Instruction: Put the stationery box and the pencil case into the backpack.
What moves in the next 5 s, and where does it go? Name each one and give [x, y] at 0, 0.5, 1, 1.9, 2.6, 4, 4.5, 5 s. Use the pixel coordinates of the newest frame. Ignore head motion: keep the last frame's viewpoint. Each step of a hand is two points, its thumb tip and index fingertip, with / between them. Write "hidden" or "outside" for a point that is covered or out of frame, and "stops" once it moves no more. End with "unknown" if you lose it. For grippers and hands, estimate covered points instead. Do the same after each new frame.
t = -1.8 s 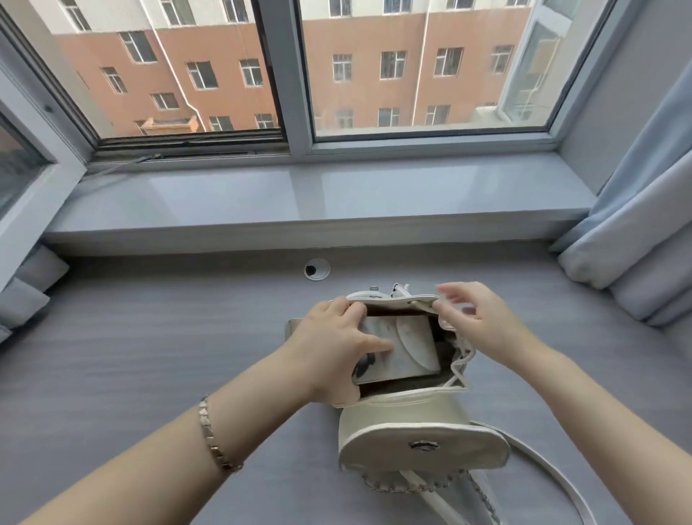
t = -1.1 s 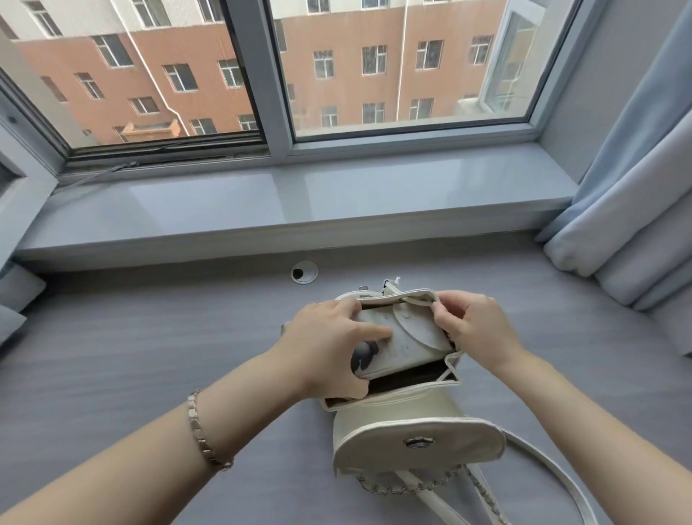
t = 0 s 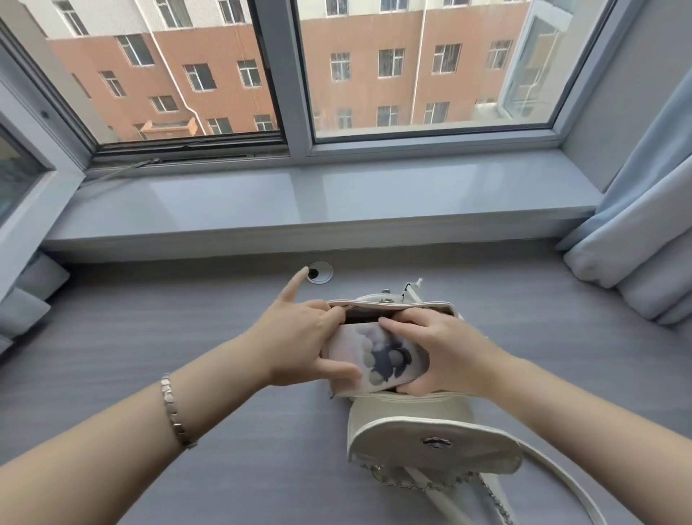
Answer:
white quilted backpack: [405, 396] [406, 380] [419, 379] [420, 397] [414, 404] [399, 397] [401, 392] [403, 386]
pale printed stationery box: [384, 355] [378, 341] [391, 348] [388, 359] [391, 388] hidden hidden hidden
left hand: [361, 368]/[335, 327] [344, 390]/[321, 372] [316, 383]/[331, 396] [354, 391]/[351, 400] [357, 364]/[363, 313] [354, 422]/[445, 375] unknown
right hand: [401, 391]/[383, 323] [397, 364]/[390, 332] [416, 363]/[368, 328] [410, 416]/[392, 333] [420, 358]/[409, 364] [384, 401]/[401, 422] unknown

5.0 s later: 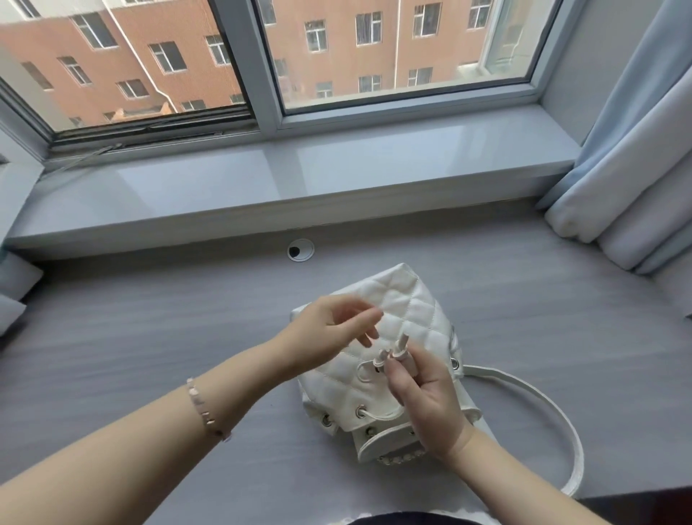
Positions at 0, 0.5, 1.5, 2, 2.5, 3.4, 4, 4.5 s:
left hand: [392, 319]/[392, 322] [399, 356]/[392, 352] [410, 337]/[410, 347] [402, 368]/[407, 389] [360, 356]/[351, 317] [387, 363]/[365, 375] [382, 343]/[373, 357] [389, 354]/[378, 363]
right hand: [381, 358]/[389, 384] [380, 368]/[367, 394] [382, 362]/[389, 380] [381, 393]/[388, 399] [389, 384]/[397, 376] [381, 379]/[388, 355] [389, 362]/[394, 368] [376, 371]/[392, 391]

